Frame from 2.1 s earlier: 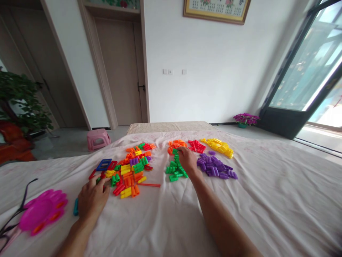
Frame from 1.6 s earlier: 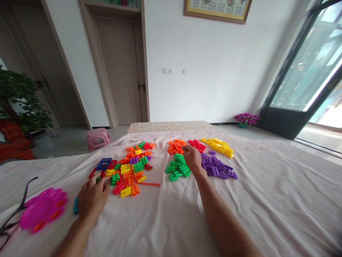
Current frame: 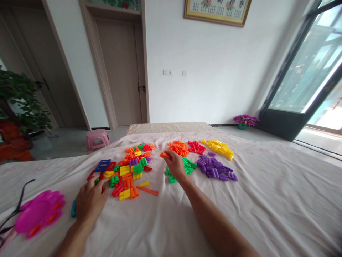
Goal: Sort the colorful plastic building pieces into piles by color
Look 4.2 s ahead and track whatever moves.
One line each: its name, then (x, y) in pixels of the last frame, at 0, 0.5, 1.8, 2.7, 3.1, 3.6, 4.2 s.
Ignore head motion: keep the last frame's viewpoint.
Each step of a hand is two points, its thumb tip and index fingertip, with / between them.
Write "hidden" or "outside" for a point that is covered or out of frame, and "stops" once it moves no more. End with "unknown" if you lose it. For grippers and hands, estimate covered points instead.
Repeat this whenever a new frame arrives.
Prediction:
small yellow piece: (144, 184) (144, 184) (144, 184) (158, 158) (185, 148) (218, 145) hidden
red half-round tile: (148, 169) (148, 169) (148, 172) (151, 177) stops

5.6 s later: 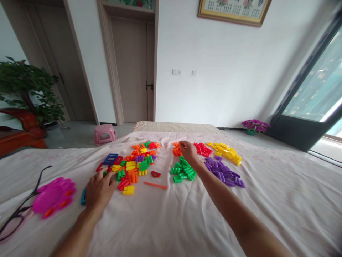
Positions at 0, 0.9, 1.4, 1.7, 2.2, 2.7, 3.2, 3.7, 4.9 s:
green block: hidden hidden hidden (149, 166) (148, 168) (161, 160) hidden hidden hidden
yellow block: (129, 190) (129, 190) (129, 190) (129, 190) (129, 190) (129, 190) (129, 190) (129, 190) (191, 149)
left hand: (111, 178)/(114, 174) (136, 173)/(136, 165) (133, 165)/(133, 161) (122, 174)/(126, 168) (121, 177)/(126, 171) stops
right hand: (181, 146)/(178, 144) (155, 181)/(148, 181) (157, 180)/(150, 178) (158, 178)/(151, 172) (149, 173)/(145, 165) (163, 164)/(158, 156) (187, 155)/(183, 149) (149, 180)/(143, 178) (192, 153)/(191, 148)

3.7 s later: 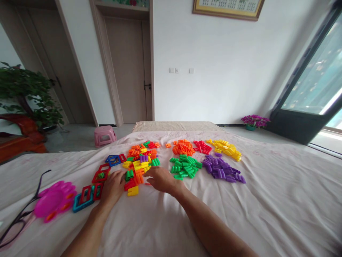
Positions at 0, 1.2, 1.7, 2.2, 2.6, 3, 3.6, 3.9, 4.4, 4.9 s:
yellow block: (133, 191) (191, 148) (225, 145) hidden hidden hidden hidden hidden hidden hidden
yellow block: (148, 170) (148, 170) (148, 170) (148, 170) (148, 170) (148, 170) (147, 169) (152, 170) (222, 142) hidden
right hand: (149, 180)/(144, 178) (192, 151)/(190, 146) (228, 149)/(225, 143) (217, 150)/(218, 154) (174, 160)/(171, 160) (147, 173)/(149, 168) (148, 174)/(150, 168) (152, 176)/(153, 167) (221, 145)/(223, 139) (206, 146)/(202, 142)

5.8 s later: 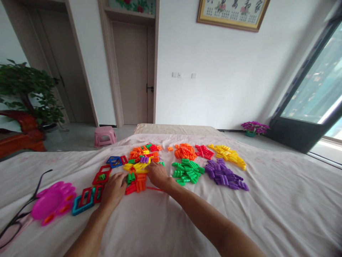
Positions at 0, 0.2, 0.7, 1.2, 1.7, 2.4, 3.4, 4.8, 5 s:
small yellow piece: (148, 166) (158, 165) (203, 154) hidden hidden hidden hidden hidden hidden
orange block: hidden (141, 178) (141, 178) (141, 178) (141, 178) (141, 178) (183, 155) hidden hidden
orange block: (141, 186) (141, 186) (141, 186) (141, 186) (141, 186) (141, 186) (141, 186) (148, 186) (166, 161)
right hand: (148, 173)/(147, 173) (159, 169)/(160, 170) (203, 158)/(205, 162) unknown

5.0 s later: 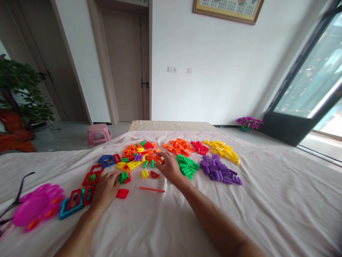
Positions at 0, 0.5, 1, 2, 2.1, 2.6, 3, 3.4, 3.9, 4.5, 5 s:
orange block: (159, 158) (183, 148) hidden hidden hidden hidden hidden hidden hidden hidden hidden
yellow block: (145, 173) (145, 173) (145, 173) (155, 170) (169, 160) (224, 146) hidden hidden hidden hidden hidden
green block: (124, 177) (124, 177) (126, 176) (137, 181) stops
left hand: (117, 180)/(121, 174) (117, 180)/(121, 174) (122, 177)/(123, 171) (119, 174)/(122, 174) (119, 174)/(122, 174) (121, 174)/(123, 175) (118, 173)/(121, 172) (120, 173)/(123, 173) (121, 173)/(125, 174) (127, 178)/(132, 177) (122, 174)/(127, 172)
right hand: (156, 165)/(157, 155) (184, 149)/(183, 144) (151, 173)/(145, 169) (160, 174)/(152, 170) (172, 166)/(165, 160) (224, 149)/(222, 143) (172, 184)/(165, 184) (164, 189)/(160, 191) (162, 190)/(159, 191) (163, 188)/(160, 191) (155, 184)/(151, 181)

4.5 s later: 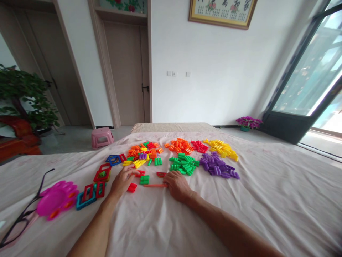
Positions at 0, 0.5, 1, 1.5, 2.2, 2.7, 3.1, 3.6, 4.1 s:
green block: (144, 180) (144, 180) (147, 177) (183, 157) hidden hidden hidden hidden hidden
green block: (158, 161) (158, 161) (158, 161) (158, 161) (157, 162) (158, 168) (159, 169) (177, 154) (182, 156)
left hand: (133, 174)/(138, 174) (129, 171)/(132, 170) stops
right hand: (167, 183)/(163, 185) (159, 178)/(156, 176) (150, 179)/(149, 172) (187, 153)/(186, 149) (159, 167)/(156, 162) (162, 170)/(159, 167) (163, 171)/(160, 169) (178, 157)/(176, 150) (184, 148)/(181, 150)

